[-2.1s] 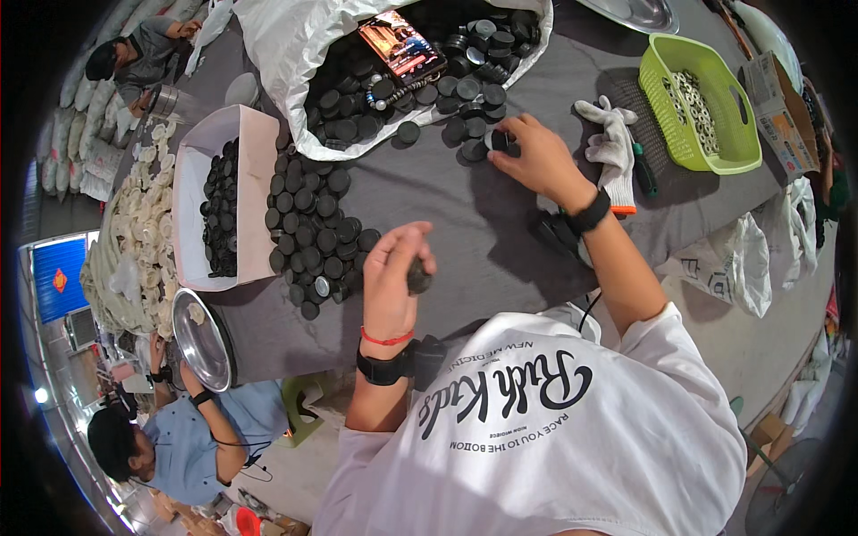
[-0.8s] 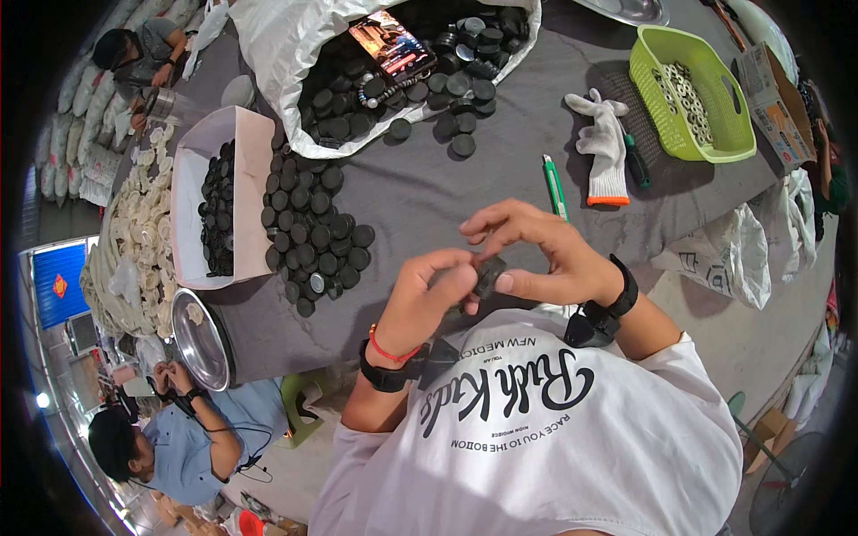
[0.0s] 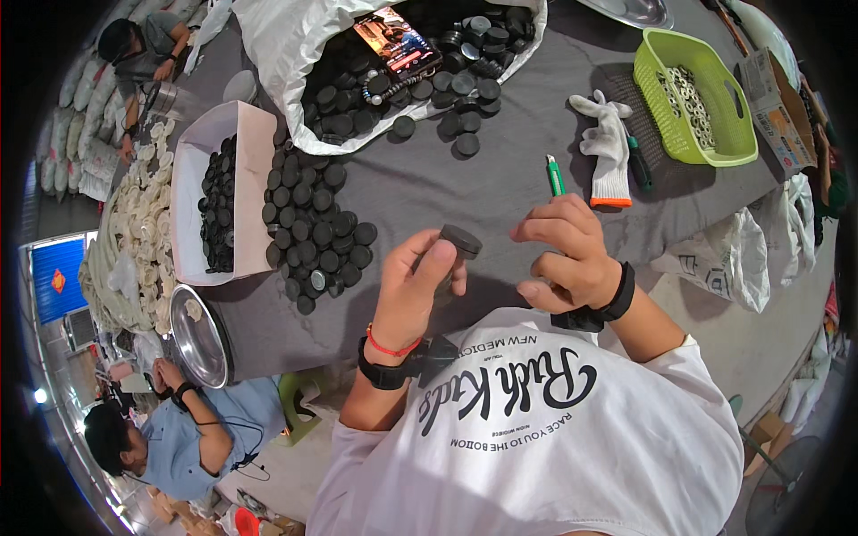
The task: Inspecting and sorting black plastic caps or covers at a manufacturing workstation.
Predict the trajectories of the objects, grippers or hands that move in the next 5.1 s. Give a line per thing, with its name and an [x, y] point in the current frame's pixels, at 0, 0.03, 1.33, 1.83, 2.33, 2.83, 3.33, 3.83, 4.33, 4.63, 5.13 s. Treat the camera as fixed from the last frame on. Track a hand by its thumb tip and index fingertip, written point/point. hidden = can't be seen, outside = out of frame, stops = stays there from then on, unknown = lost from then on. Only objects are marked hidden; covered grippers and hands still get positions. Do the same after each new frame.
black round cap: [460, 241] [460, 241] [431, 262] [431, 278] [435, 276] [403, 270] hidden hidden hidden hidden hidden
black round cap: [466, 143] [466, 143] [470, 233] [475, 254] [481, 256] [394, 256] hidden hidden hidden hidden hidden
black round cap: [488, 90] [488, 90] [488, 90] [488, 90] [488, 90] [494, 91] [479, 234] [486, 261] [484, 262] [498, 259] [482, 253]
left hand: [439, 239]/[465, 249] [441, 239]/[466, 248] [460, 245]/[464, 236] [465, 267]/[466, 254] [466, 264]/[471, 257] [377, 222]/[397, 220] [464, 246]/[477, 247] [482, 279]/[478, 259] [479, 281]/[477, 261] [469, 268]/[481, 261] [469, 264]/[479, 253]
right hand: [519, 283]/[550, 266] [519, 283]/[550, 266] [485, 257]/[466, 210] [514, 258]/[484, 193] [506, 252]/[476, 212] [487, 102]/[504, 89] [495, 254]/[481, 223] [510, 282]/[482, 237] [519, 254]/[488, 202] [496, 278]/[492, 247] [510, 260]/[484, 198]

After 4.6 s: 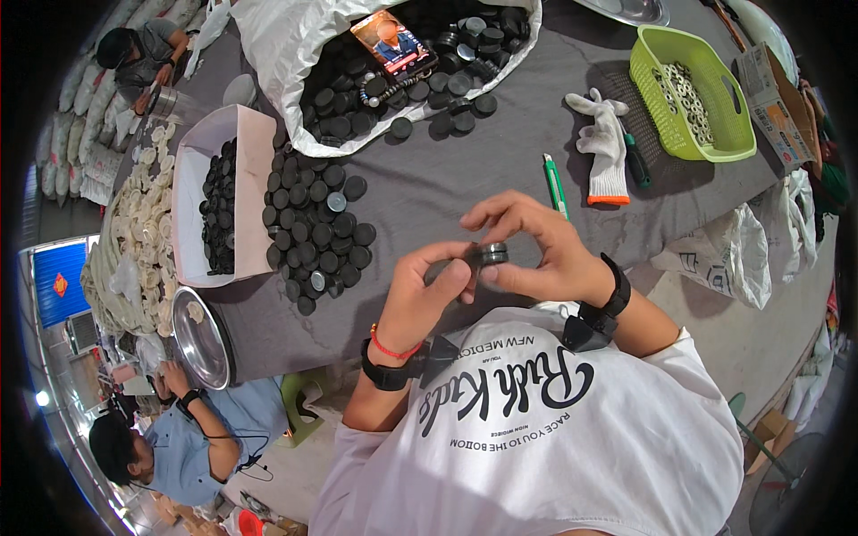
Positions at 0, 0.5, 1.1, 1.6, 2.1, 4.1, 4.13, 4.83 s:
black round cap: [491, 255] [475, 249] [477, 247] [497, 307] hidden hidden hidden [513, 400]
left hand: [465, 266]/[478, 258] [466, 261]/[476, 251] [477, 264]/[474, 252] [511, 327]/[491, 306] [501, 468]/[514, 478] [517, 473]/[544, 490] [518, 470]/[545, 492] [510, 351]/[509, 323]
right hand: [493, 276]/[488, 245] [506, 257]/[479, 195] [496, 267]/[488, 237] [514, 326]/[516, 300] [548, 469]/[537, 478] [558, 507]/[555, 520] [558, 508]/[555, 521] [518, 349]/[529, 346]

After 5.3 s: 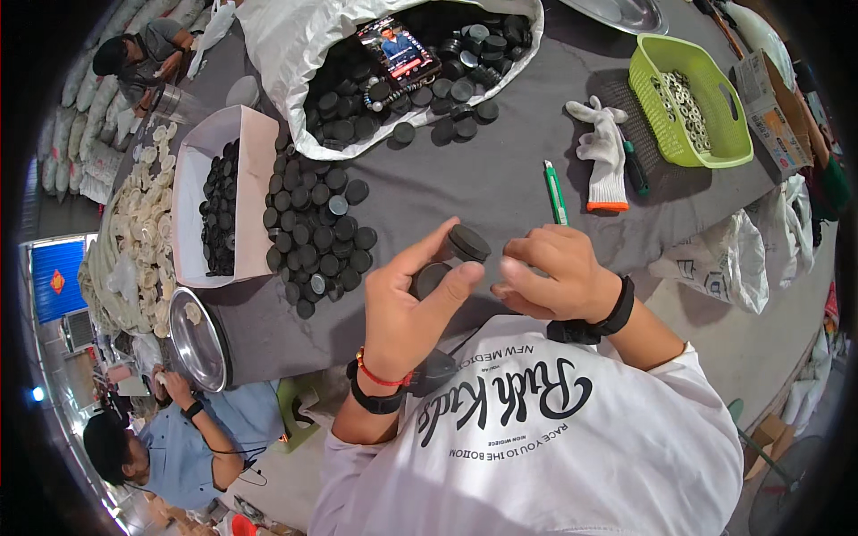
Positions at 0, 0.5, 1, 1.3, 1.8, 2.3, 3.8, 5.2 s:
black round cap: [468, 244] [461, 250] [339, 270] hidden hidden hidden hidden hidden
black round cap: [487, 111] [487, 111] [487, 111] [489, 118] [505, 258] [424, 240] [504, 224] hidden
black round cap: [464, 129] [464, 129] [464, 129] [464, 129] [464, 129] [464, 129] [464, 129] [448, 169]
left hand: [476, 271]/[457, 229] [469, 273]/[446, 232] [316, 245]/[342, 235] [399, 244]/[414, 243] [485, 271]/[485, 258] [383, 217]/[424, 222] [499, 266]/[486, 225] [414, 229]/[426, 218]
right hand: [500, 282]/[495, 262] [507, 289]/[539, 288] [498, 162]/[506, 141] [488, 136]/[495, 110] [514, 285]/[492, 238] [494, 253]/[488, 227] [531, 254]/[513, 219] [456, 180]/[456, 160]

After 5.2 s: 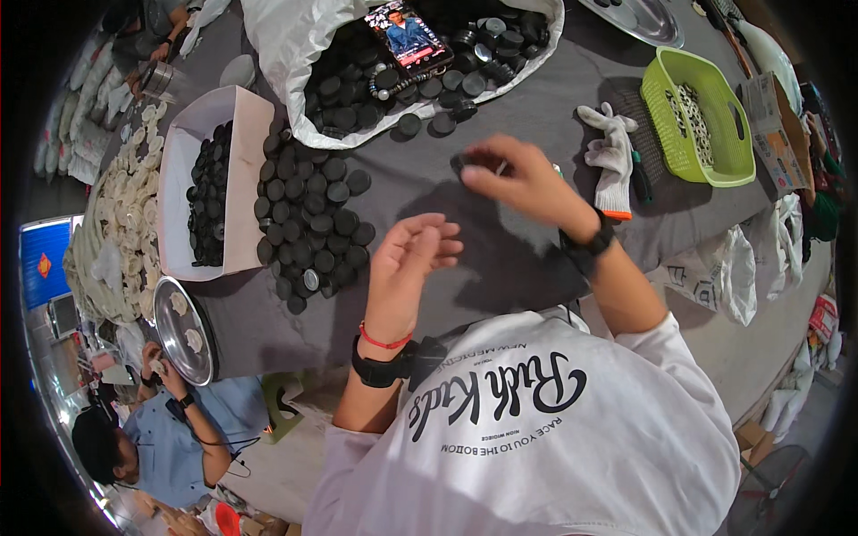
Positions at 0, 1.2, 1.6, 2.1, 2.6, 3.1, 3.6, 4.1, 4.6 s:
black round cap: [464, 110] [464, 110] [470, 179] [485, 242] hidden hidden hidden hidden hidden
black round cap: [441, 123] [441, 123] [441, 123] [441, 123] [441, 123] [471, 222] [495, 258] [499, 261] [475, 249]
left hand: [423, 228]/[435, 216] [347, 238]/[382, 223] [451, 228]/[447, 210] [496, 261]/[464, 237] [334, 235]/[356, 222] [458, 248]/[450, 219] [492, 281]/[476, 238] [493, 282]/[489, 244] [470, 268]/[454, 236]
right hand: [470, 178]/[468, 156] [483, 136]/[482, 110] [479, 200]/[486, 175] [499, 259]/[500, 235] [463, 173]/[478, 162] [486, 248]/[465, 200] [522, 261]/[508, 199] [512, 278]/[517, 247] [509, 250]/[499, 196]

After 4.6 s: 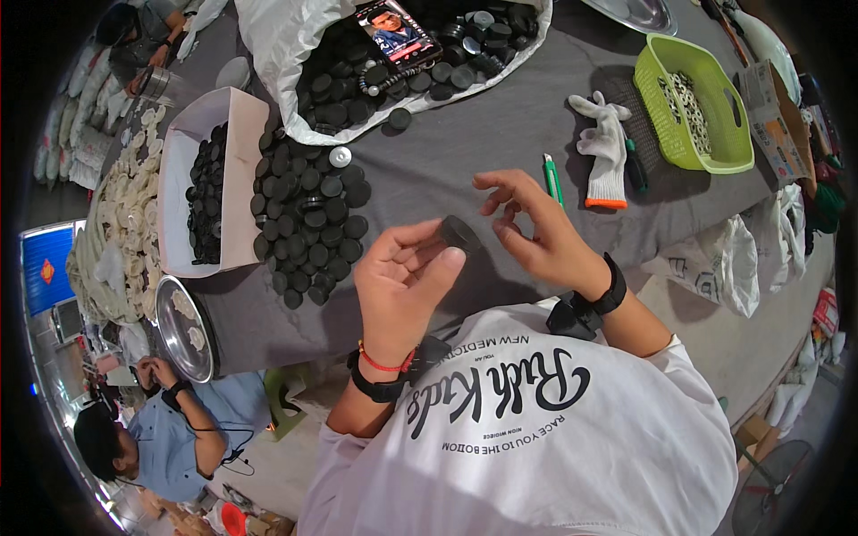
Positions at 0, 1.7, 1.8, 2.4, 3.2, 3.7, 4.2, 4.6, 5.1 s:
black round cap: hidden hidden hidden [483, 230] [471, 234] [478, 240] [468, 231] stops
left hand: [454, 255]/[438, 224] [438, 224]/[445, 227] [439, 225]/[447, 226] [472, 245]/[480, 234] [478, 254]/[462, 219] [479, 261]/[469, 227] [466, 249]/[455, 228] stops
right hand: [495, 237]/[482, 183] [491, 151]/[495, 137] [493, 152]/[497, 139] [488, 256]/[474, 212] [509, 240]/[493, 196] [509, 246]/[485, 196] [482, 256]/[484, 223] [506, 232]/[482, 184] [494, 235]/[475, 192]

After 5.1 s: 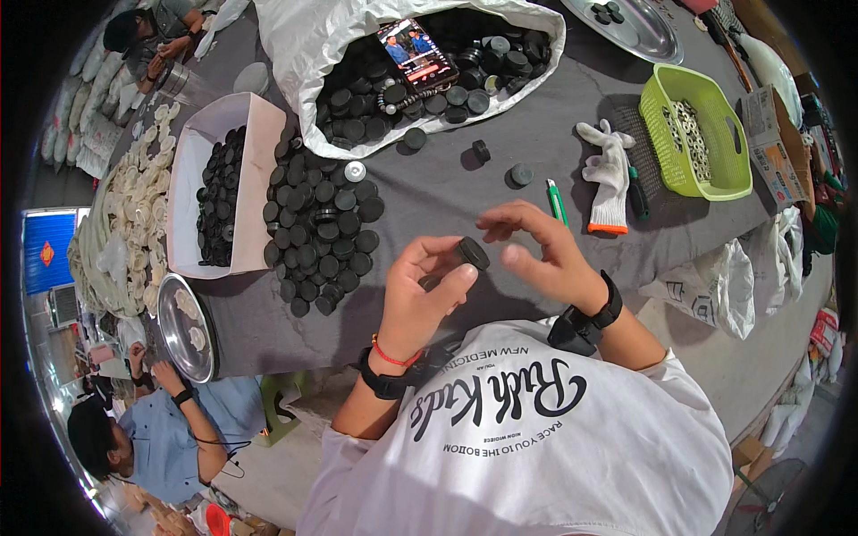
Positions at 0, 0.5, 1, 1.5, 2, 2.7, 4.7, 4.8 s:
black round cap: [473, 253] [471, 260] [469, 264] [468, 291] [483, 300] hidden [467, 256] [467, 257]
left hand: [469, 272]/[461, 244] [467, 279]/[454, 246] [468, 283]/[457, 253] [473, 293]/[480, 282] [485, 316]/[482, 285] outside [456, 255]/[452, 250] [456, 256]/[453, 250]
right hand: [502, 256]/[486, 215] [495, 274]/[475, 212] [507, 272]/[484, 235] [483, 303]/[469, 276] [499, 313]/[491, 285] [550, 510]/[541, 522] [463, 272]/[475, 262] [464, 273]/[476, 262]

